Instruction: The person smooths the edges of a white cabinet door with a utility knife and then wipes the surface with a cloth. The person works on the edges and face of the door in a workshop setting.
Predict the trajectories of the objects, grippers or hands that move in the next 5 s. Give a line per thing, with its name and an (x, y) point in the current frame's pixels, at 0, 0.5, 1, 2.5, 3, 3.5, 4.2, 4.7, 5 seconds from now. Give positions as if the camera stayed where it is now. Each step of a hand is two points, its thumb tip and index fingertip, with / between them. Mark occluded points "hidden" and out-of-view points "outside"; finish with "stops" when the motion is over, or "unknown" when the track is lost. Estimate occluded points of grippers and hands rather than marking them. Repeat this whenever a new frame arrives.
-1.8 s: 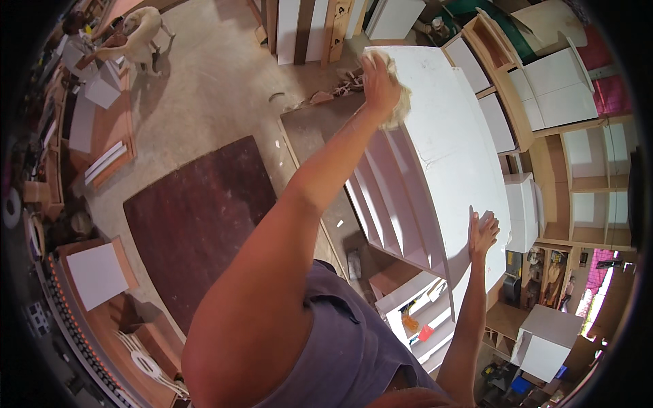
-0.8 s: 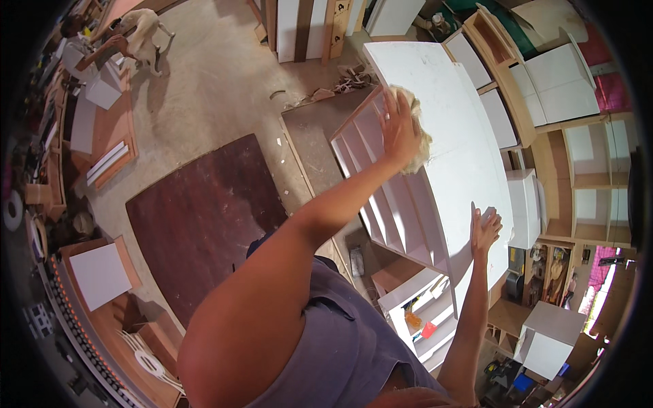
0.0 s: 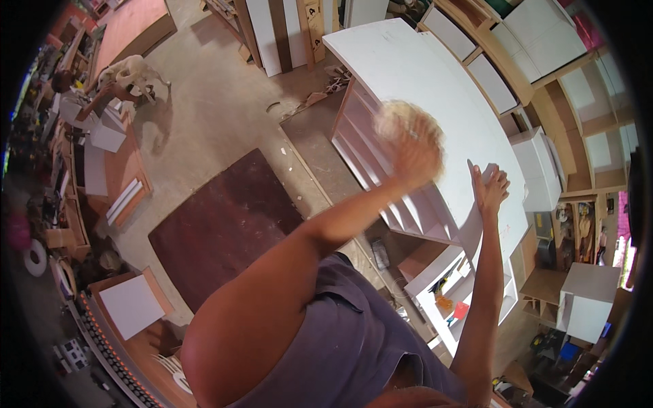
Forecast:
crumpled cream cloth: (410, 138) (344, 52) (346, 54) (341, 48) (327, 39) (340, 51) (325, 41) (342, 57) (326, 42)
left hand: (437, 150)/(432, 129) (352, 80)/(366, 58) (357, 65)/(369, 59) (340, 64)/(354, 62) (327, 48)/(339, 45) (345, 64)/(351, 60) (332, 51)/(338, 45) (347, 66)/(353, 61) (330, 51)/(334, 45)
right hand: (474, 169)/(498, 167) (471, 164)/(487, 164) (455, 137)/(474, 154) (427, 116)/(455, 140) (426, 117)/(455, 139) unknown

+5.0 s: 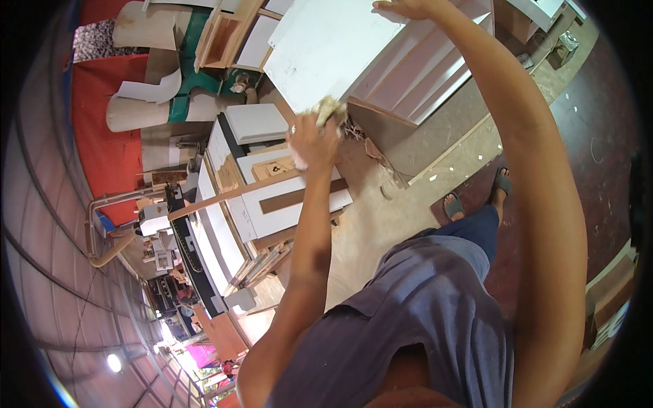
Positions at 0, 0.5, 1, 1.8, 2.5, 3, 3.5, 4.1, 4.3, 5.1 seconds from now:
crumpled cream cloth: (319, 126) (343, 92) (378, 49) (369, 61) (346, 84) (371, 59) (326, 103) (333, 107) (405, 15) (382, 48)
left hand: (330, 120)/(321, 116) (354, 92)/(345, 85) (401, 39)/(392, 32) (384, 51)/(374, 48) (362, 76)/(354, 65) (391, 50)/(385, 40) (335, 79)/(322, 78) (323, 103)/(302, 122) (396, 18)/(386, 54) (362, 54)/(358, 91)

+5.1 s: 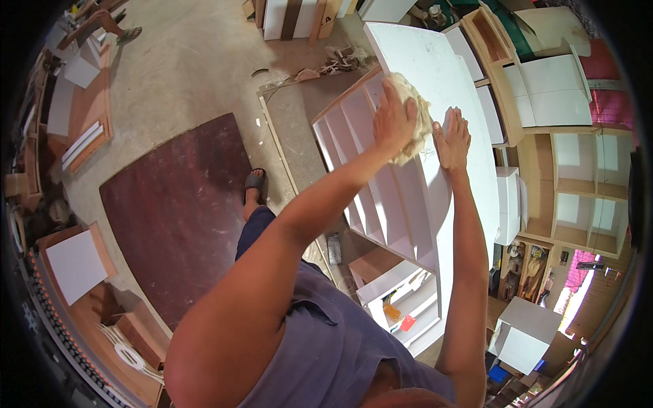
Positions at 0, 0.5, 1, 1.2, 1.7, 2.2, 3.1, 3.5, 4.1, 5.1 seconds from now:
crumpled cream cloth: (406, 118) (376, 63) (374, 65) (415, 164) (400, 114) (408, 155) (393, 100) (398, 118) (389, 111) (388, 106)
left hand: (409, 99)/(380, 76) (376, 43)/(352, 31) (366, 52)/(353, 40) (400, 136)/(397, 121) (390, 107)/(388, 93) (396, 134)/(397, 114) (385, 90)/(383, 71) (388, 98)/(384, 82) (383, 92)/(380, 76) (381, 88)/(380, 73)
right hand: (433, 124)/(454, 110) (431, 130)/(453, 115) (408, 92)/(425, 77) stops

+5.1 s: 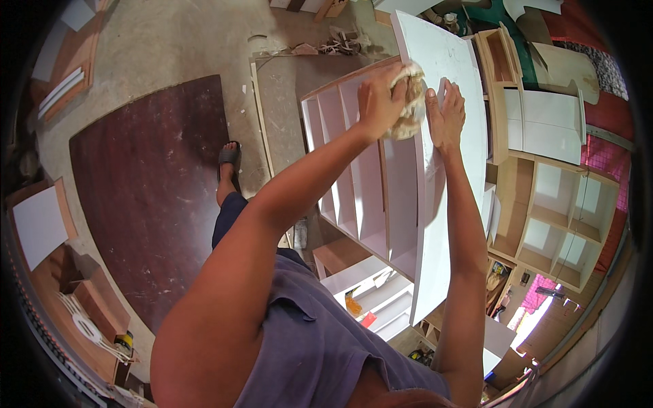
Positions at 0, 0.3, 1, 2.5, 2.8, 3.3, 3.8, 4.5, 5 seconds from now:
crumpled cream cloth: (405, 101) (408, 110) (405, 65) (407, 87) (422, 211) (420, 219) (426, 184) (417, 155) (421, 202)
left hand: (403, 81)/(406, 65) (404, 89)/(406, 71) (403, 40)/(394, 28) (418, 85)/(399, 56) (424, 182)/(413, 149) (420, 190)/(416, 161) (427, 165)/(416, 132) (426, 152)/(407, 123) (425, 187)/(413, 164)

